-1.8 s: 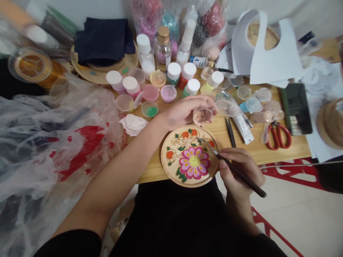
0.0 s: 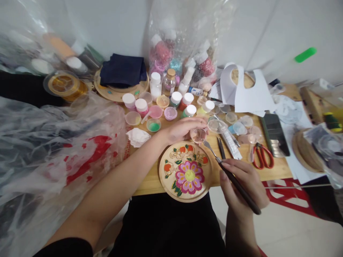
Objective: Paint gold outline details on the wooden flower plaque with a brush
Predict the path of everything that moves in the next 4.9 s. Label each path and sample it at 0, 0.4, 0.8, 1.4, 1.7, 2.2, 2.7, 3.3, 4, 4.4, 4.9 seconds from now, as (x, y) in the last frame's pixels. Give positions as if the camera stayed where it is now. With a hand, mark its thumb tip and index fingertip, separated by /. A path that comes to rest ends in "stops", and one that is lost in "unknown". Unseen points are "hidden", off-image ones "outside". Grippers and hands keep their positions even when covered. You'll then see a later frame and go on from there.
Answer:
palette knife with dark wooden handle: (229, 173) (241, 172) (240, 173) (228, 172) (226, 172) (226, 173) (226, 174) (225, 173) (225, 173) (226, 173) (232, 172)
right hand: (219, 171)/(223, 166) (236, 169)/(239, 163) (239, 171)/(239, 167) (227, 166)/(222, 168) (222, 165)/(217, 168) (224, 166)/(219, 169) (224, 167)/(219, 169) (224, 167)/(219, 169) (223, 167)/(218, 169) (224, 167)/(219, 170) (223, 166)/(228, 168)

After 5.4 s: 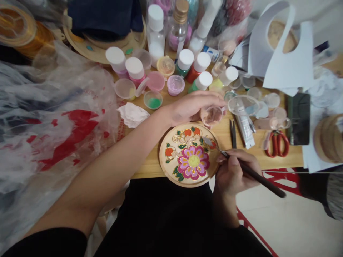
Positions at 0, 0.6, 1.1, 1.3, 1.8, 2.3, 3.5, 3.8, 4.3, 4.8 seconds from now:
palette knife with dark wooden handle: (242, 166) (240, 167) (239, 167) (239, 166) (237, 166) (237, 164) (237, 167) (237, 167) (262, 160) (253, 155)
right hand: (230, 154)/(229, 155) (227, 156)/(227, 157) (227, 157)/(227, 158) (227, 156)/(226, 157) (225, 156)/(224, 156) (223, 154)/(223, 153) (224, 157)/(223, 157) (224, 157)/(225, 158) (253, 154)/(249, 151) (232, 145)/(232, 146)

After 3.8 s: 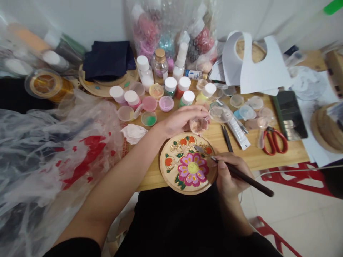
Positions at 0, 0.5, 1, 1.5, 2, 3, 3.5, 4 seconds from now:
palette knife with dark wooden handle: (231, 168) (251, 159) (243, 155) (227, 153) (226, 153) stops
right hand: (218, 160)/(218, 161) (242, 154)/(239, 152) (222, 148)/(223, 149) (213, 150)/(213, 150) (212, 150)/(211, 150) (213, 150)/(211, 151) (211, 150)/(210, 151) (211, 152)/(210, 152)

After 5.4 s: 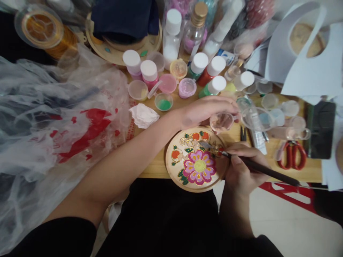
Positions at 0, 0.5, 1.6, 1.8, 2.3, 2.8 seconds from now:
palette knife with dark wooden handle: (247, 162) (245, 162) (245, 147) (247, 151) (241, 148) (230, 144)
small clear lidded cup of peach pigment: (221, 122) (220, 123) (224, 116) (219, 116) (214, 117) (206, 114)
left hand: (239, 110)/(238, 120) (239, 109)/(237, 119) (244, 139)/(247, 116) (231, 141)/(240, 118) (230, 140)/(229, 114) (220, 129)/(216, 111)
right hand: (232, 154)/(231, 155) (230, 153)/(229, 154) (251, 150)/(253, 145) (255, 153)/(257, 148) (272, 167)/(261, 151) (254, 160)/(251, 152)

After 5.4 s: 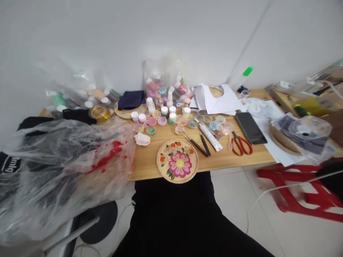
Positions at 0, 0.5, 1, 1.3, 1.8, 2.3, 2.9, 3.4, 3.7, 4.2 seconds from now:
palette knife with dark wooden handle: (195, 143) (195, 143) (195, 143) (195, 143) (197, 147) (196, 143) (194, 108) (213, 111) (203, 114) (184, 130)
small clear lidded cup of peach pigment: (180, 130) (180, 130) (180, 130) (180, 130) (181, 133) (180, 133) (165, 120) (162, 121) (166, 121) (174, 147)

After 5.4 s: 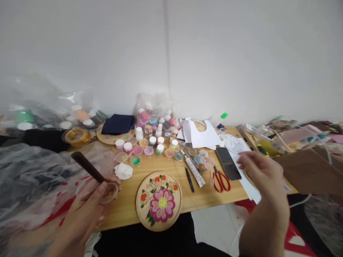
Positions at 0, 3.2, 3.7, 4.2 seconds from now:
palette knife with dark wooden handle: (94, 173) (114, 169) hidden hidden
small clear lidded cup of peach pigment: (107, 192) (118, 193) hidden hidden
left hand: (113, 180)/(114, 184) (124, 180)/(121, 182) unknown
right hand: (239, 155)/(239, 156) (234, 179)/(237, 167) (231, 174)/(235, 163) (230, 169)/(234, 158)

